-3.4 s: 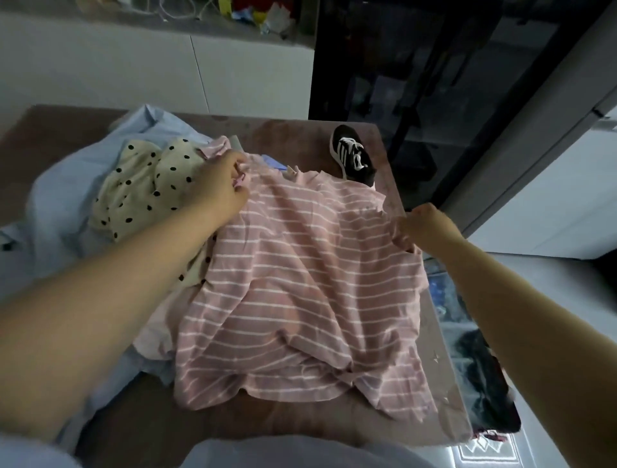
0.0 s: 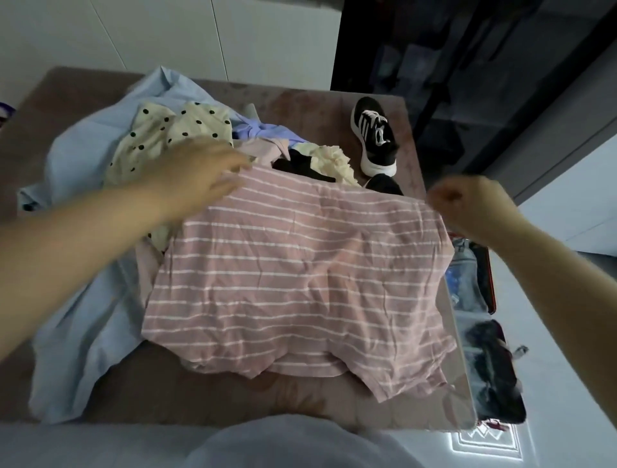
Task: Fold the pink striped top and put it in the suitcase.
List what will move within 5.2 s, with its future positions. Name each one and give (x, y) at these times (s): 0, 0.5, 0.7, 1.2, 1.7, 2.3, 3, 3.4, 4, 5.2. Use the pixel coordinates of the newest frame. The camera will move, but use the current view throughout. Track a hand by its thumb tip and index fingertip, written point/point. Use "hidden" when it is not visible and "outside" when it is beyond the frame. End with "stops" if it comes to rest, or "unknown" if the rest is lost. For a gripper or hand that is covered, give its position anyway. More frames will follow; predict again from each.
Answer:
pink striped top: (304, 275) (304, 272) (307, 260) (317, 219) (314, 207) (299, 223) (297, 241) (296, 255) (295, 244) (303, 231)
left hand: (249, 181)/(250, 168) (238, 185)/(225, 178) (221, 158)/(203, 150) (173, 111)/(169, 98) (197, 71)/(184, 69) (274, 257)/(268, 253) (185, 223)/(208, 218) (210, 360)/(206, 364) (223, 161)/(227, 134) (172, 112)/(170, 104)
right hand: (431, 195)/(431, 198) (398, 207)/(408, 208) (429, 184)/(436, 178) (430, 197)/(443, 195) (460, 99)/(468, 91) (389, 305)/(385, 288) unknown

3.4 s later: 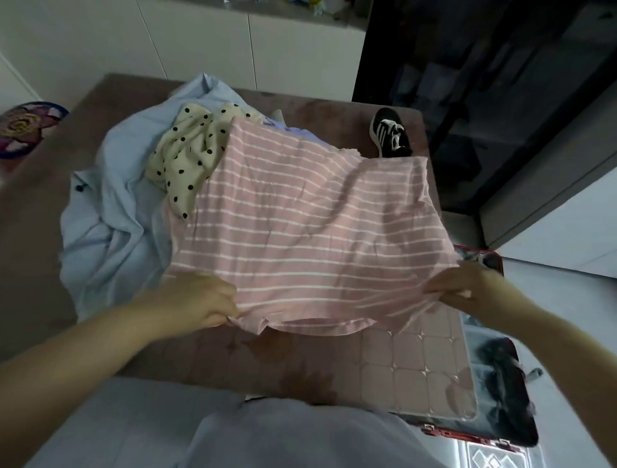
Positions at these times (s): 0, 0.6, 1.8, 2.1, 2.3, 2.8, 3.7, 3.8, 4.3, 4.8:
pink striped top: (313, 236) (312, 231) (321, 215) (272, 227) (236, 257) (248, 242) (258, 212) (265, 174) (324, 47) (325, 200)
left hand: (232, 320)/(226, 327) (254, 151)/(259, 128) (216, 106)/(215, 98) (239, 104)/(257, 113) (235, 75)/(240, 109) (208, 119)/(219, 106) (162, 109)/(175, 80) (149, 49)/(165, 12) outside (260, 67)/(270, 46)
right hand: (434, 303)/(422, 292) (426, 167)/(426, 169) (449, 120)/(447, 134) (291, 97)/(309, 108) (203, 106)/(234, 105) (225, 173)/(211, 131) (326, 106)/(315, 95) (342, 30)/(329, 24) outside (394, 56)/(394, 59)

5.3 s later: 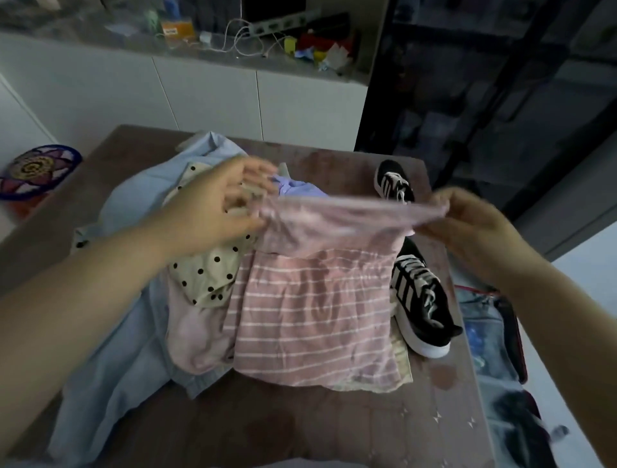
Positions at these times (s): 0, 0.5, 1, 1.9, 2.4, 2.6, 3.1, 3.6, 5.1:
pink striped top: (318, 294) (319, 318) (314, 325) (321, 325) (318, 328) (320, 327) (323, 370) (311, 369) outside
left hand: (274, 224)/(282, 172) (242, 407)/(285, 379) (307, 295)/(302, 256) (293, 294)/(282, 259) (290, 299)/(290, 251) (287, 298)/(294, 263) (270, 373)/(293, 361) (281, 375)/(277, 351) outside/(402, 461)
right hand: (427, 224)/(426, 214) (369, 368)/(368, 356) (318, 314)/(338, 270) (355, 300)/(387, 261) (362, 291)/(362, 267) (371, 288)/(363, 269) (374, 391)/(372, 387) (350, 392)/(356, 339) outside

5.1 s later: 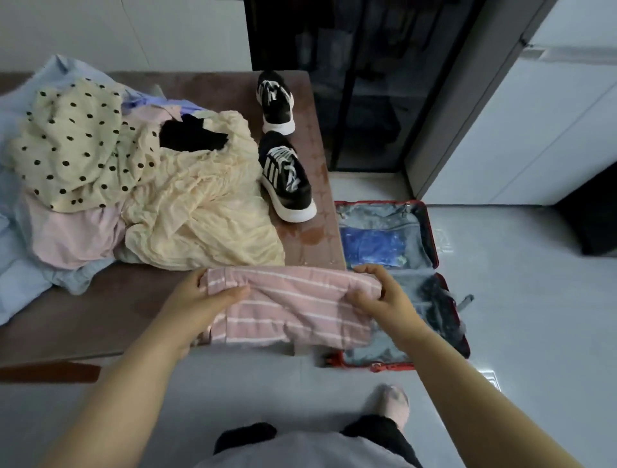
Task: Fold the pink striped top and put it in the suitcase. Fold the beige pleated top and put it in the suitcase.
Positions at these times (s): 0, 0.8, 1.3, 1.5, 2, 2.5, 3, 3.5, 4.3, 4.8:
pink striped top: (289, 307) (445, 307) (411, 286) (401, 291) (406, 289) stops
beige pleated top with black collar: (202, 198) (202, 198) (202, 198) (202, 198) (202, 198) (202, 198) (202, 198) (213, 216) (228, 212) (205, 210)
left hand: (250, 287)/(238, 271) (417, 304)/(387, 282) (394, 287)/(382, 275) (388, 300)/(387, 288) (400, 298)/(386, 280) (406, 247)/(395, 231) (146, 265)/(135, 240) (90, 170)/(73, 126) (119, 163)/(126, 146) (149, 193)/(142, 167)
right hand: (343, 295)/(352, 278) (484, 305)/(476, 302) (433, 284)/(437, 278) (410, 303)/(410, 292) (428, 295)/(426, 276) (406, 249)/(394, 237) (232, 239)/(221, 228) (186, 154)/(195, 132) (267, 205)/(257, 182) (161, 225)/(161, 216)

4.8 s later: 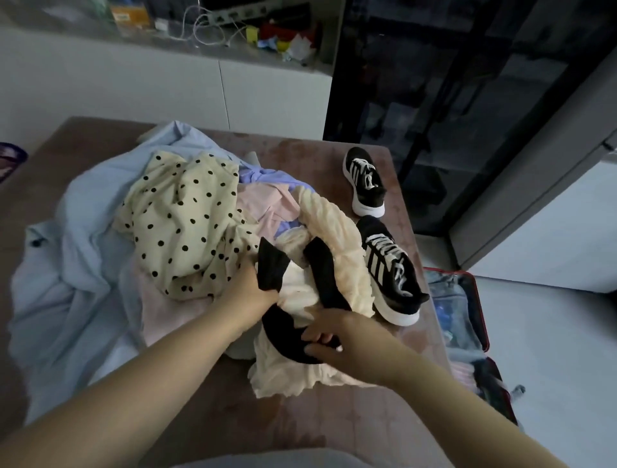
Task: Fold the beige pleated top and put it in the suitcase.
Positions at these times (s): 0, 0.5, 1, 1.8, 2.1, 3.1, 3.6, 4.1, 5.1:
beige pleated top with black collar: (313, 304) (315, 302) (321, 303) (330, 314) (359, 286) (364, 251) (345, 146) (290, 273) (275, 294)
left hand: (275, 292)/(266, 260) (245, 319)/(243, 292) (281, 315)/(272, 260) (346, 237)/(341, 238) (359, 138)/(352, 162) (279, 189)/(259, 164) unknown
right hand: (304, 346)/(296, 329) (335, 326)/(328, 321) (375, 387)/(374, 371) (424, 341)/(414, 346) (494, 236)/(466, 254) (472, 164)/(494, 147) outside (404, 117)/(407, 109) (405, 236)/(400, 230)

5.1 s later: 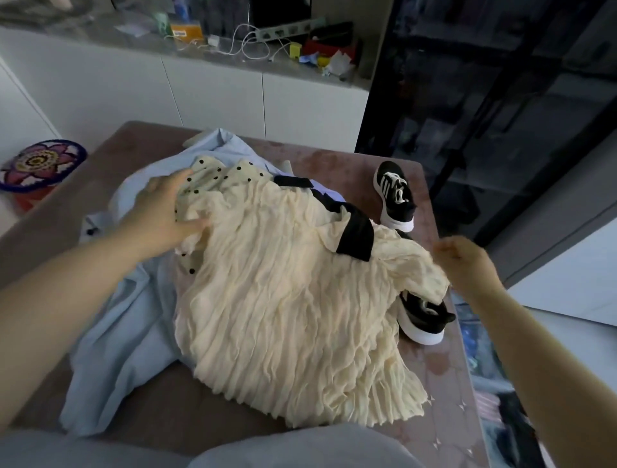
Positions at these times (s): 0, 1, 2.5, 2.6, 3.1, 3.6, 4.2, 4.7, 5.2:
beige pleated top with black collar: (299, 299) (287, 295) (305, 317) (305, 319) (303, 320) (302, 322) (290, 322) stops
left hand: (206, 219)/(193, 175) (339, 418)/(303, 337) (183, 422)/(201, 432) (180, 432)/(203, 432) (183, 257)/(170, 234) (204, 243)/(204, 212) (193, 214)/(205, 221) (140, 231)/(151, 236) (186, 266)/(177, 252)
right hand: (434, 253)/(429, 247) (415, 310)/(432, 326) (479, 455)/(439, 436) (455, 444)/(422, 423) (328, 393)/(320, 384) (237, 302)/(248, 269) (220, 221)/(231, 241) (240, 257)/(250, 243) (223, 224)/(206, 196)

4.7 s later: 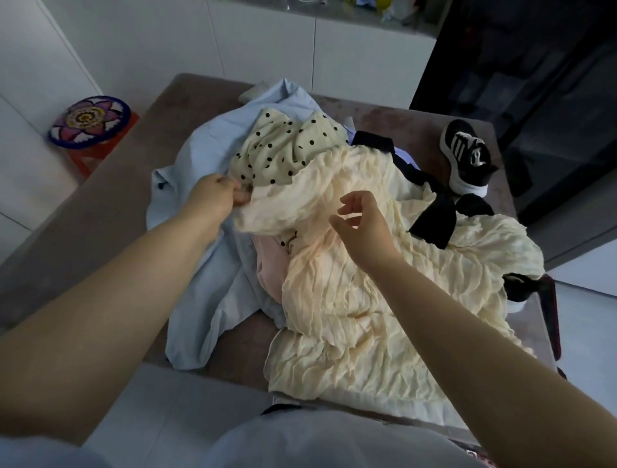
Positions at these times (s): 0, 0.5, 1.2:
left hand: (229, 183)/(241, 188) (270, 221)/(256, 207) (292, 148)/(296, 153)
right hand: (333, 212)/(342, 199) (309, 179)/(291, 148) (270, 209)/(279, 169)

